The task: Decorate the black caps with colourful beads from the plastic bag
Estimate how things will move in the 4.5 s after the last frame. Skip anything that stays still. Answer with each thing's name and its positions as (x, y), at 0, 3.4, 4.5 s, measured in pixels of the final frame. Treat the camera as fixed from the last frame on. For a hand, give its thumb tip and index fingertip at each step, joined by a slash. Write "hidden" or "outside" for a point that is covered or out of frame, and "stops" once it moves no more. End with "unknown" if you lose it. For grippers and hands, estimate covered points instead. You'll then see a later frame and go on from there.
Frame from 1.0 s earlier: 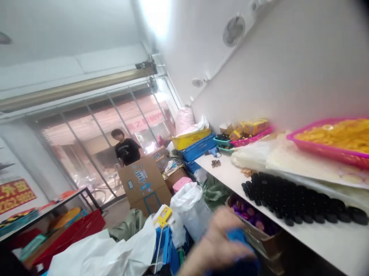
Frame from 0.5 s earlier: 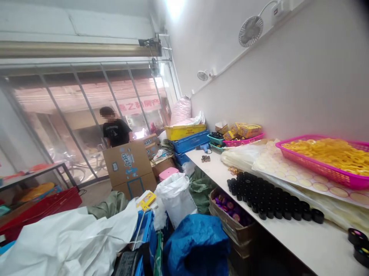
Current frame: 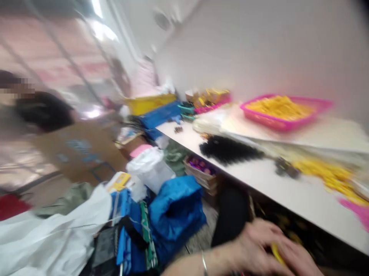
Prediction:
black cap with yellow lid: (276, 252) (283, 256) (288, 235)
left hand: outside/(301, 260) outside/(298, 253) (290, 242)/(289, 232)
right hand: (231, 203)/(222, 193) (281, 240)/(275, 234) (286, 236)/(284, 229)

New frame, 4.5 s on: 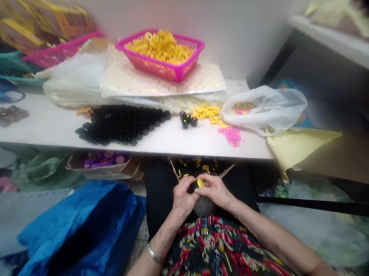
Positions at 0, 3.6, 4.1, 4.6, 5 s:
black cylindrical cap: (185, 124) (196, 140) stops
yellow ring lid with tab: hidden hidden (201, 151) (202, 162) (200, 139)
left hand: (200, 188)/(198, 181) (206, 142)/(199, 138) (206, 154)/(207, 159) (199, 169)/(199, 166) (200, 139)/(197, 141)

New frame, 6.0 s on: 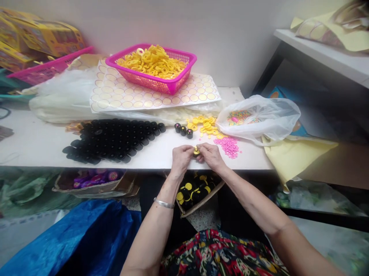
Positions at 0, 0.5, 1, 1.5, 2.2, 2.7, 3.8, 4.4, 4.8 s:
black cylindrical cap: (195, 155) (195, 155) (194, 153) (195, 185) (206, 213) (210, 216) (220, 209) (228, 222) (220, 209)
yellow ring lid with tab: (197, 152) (195, 152) (195, 150) (200, 180) (208, 211) (215, 213) (223, 216) (231, 230) (223, 215)
left hand: (196, 148)/(196, 150) (194, 145)/(195, 150) (193, 145)/(192, 146) (205, 185)/(200, 175) (215, 226)/(216, 203) (222, 231)/(223, 203) (227, 217)/(217, 192) (233, 231)/(231, 214) (226, 217)/(222, 203)
right hand: (196, 145)/(195, 150) (194, 145)/(193, 147) (195, 146)/(196, 148) (204, 184)/(203, 180) (211, 227)/(201, 201) (210, 230)/(209, 214) (230, 222)/(221, 195) (232, 241)/(223, 209) (222, 221)/(217, 198)

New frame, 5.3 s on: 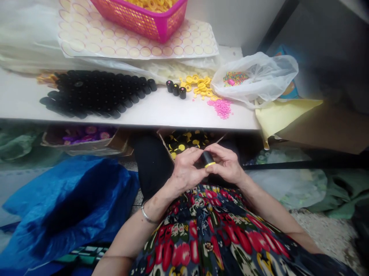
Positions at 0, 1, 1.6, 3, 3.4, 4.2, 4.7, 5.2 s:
black cylindrical cap: (208, 159) (202, 151) (198, 145) (208, 163) (209, 167) (204, 168) (204, 170) (197, 162)
yellow ring lid with tab: (210, 165) (208, 149) (200, 143) (213, 164) (213, 167) (207, 169) (209, 170) (202, 162)
left hand: (214, 165)/(210, 159) (207, 154)/(209, 147) (206, 152)/(200, 138) (216, 170)/(220, 161) (211, 169)/(217, 164) (209, 174)/(210, 165) (210, 173)/(214, 166) (205, 170)/(204, 158)
right hand: (205, 169)/(202, 154) (208, 154)/(205, 147) (218, 144)/(214, 132) (213, 168)/(204, 153) (211, 176)/(201, 157) (209, 178)/(199, 161) (206, 177)/(198, 161) (208, 159)/(198, 160)

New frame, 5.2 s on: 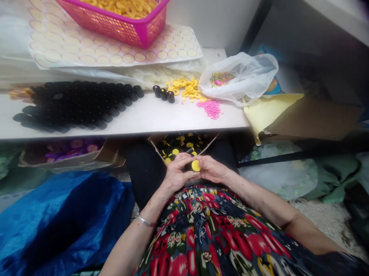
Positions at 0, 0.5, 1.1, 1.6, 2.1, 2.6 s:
black cylindrical cap: (191, 166) (192, 171) (187, 164) (190, 163) (189, 168) (187, 160)
yellow ring lid with tab: (196, 166) (198, 171) (193, 163) (196, 161) (196, 166) (194, 158)
left hand: (200, 174)/(198, 161) (202, 177)/(200, 163) (196, 169)/(191, 160) (196, 170)/(195, 158) (196, 175)/(197, 163) (192, 165)/(190, 155)
right hand: (201, 162)/(192, 164) (199, 164)/(191, 165) (197, 163)/(192, 157) (195, 167)/(191, 156) (195, 167)/(190, 166) (194, 165)/(189, 161)

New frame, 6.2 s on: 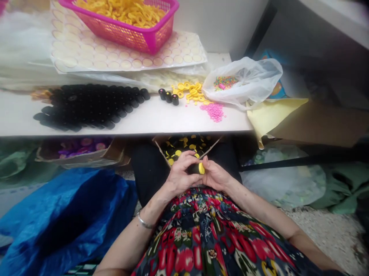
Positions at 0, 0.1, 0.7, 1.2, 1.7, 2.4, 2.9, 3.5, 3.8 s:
yellow ring lid with tab: (201, 168) (199, 167) (199, 164) (199, 173) (200, 174) (197, 175) (197, 176) (195, 171) (195, 169)
right hand: (204, 159)/(194, 167) (202, 163)/(195, 161) (199, 168)/(196, 163) (202, 168)/(190, 166) (197, 178)/(191, 165) (194, 170)/(193, 167) (193, 170)/(192, 168) (191, 171)/(190, 165) (197, 158)/(191, 163)

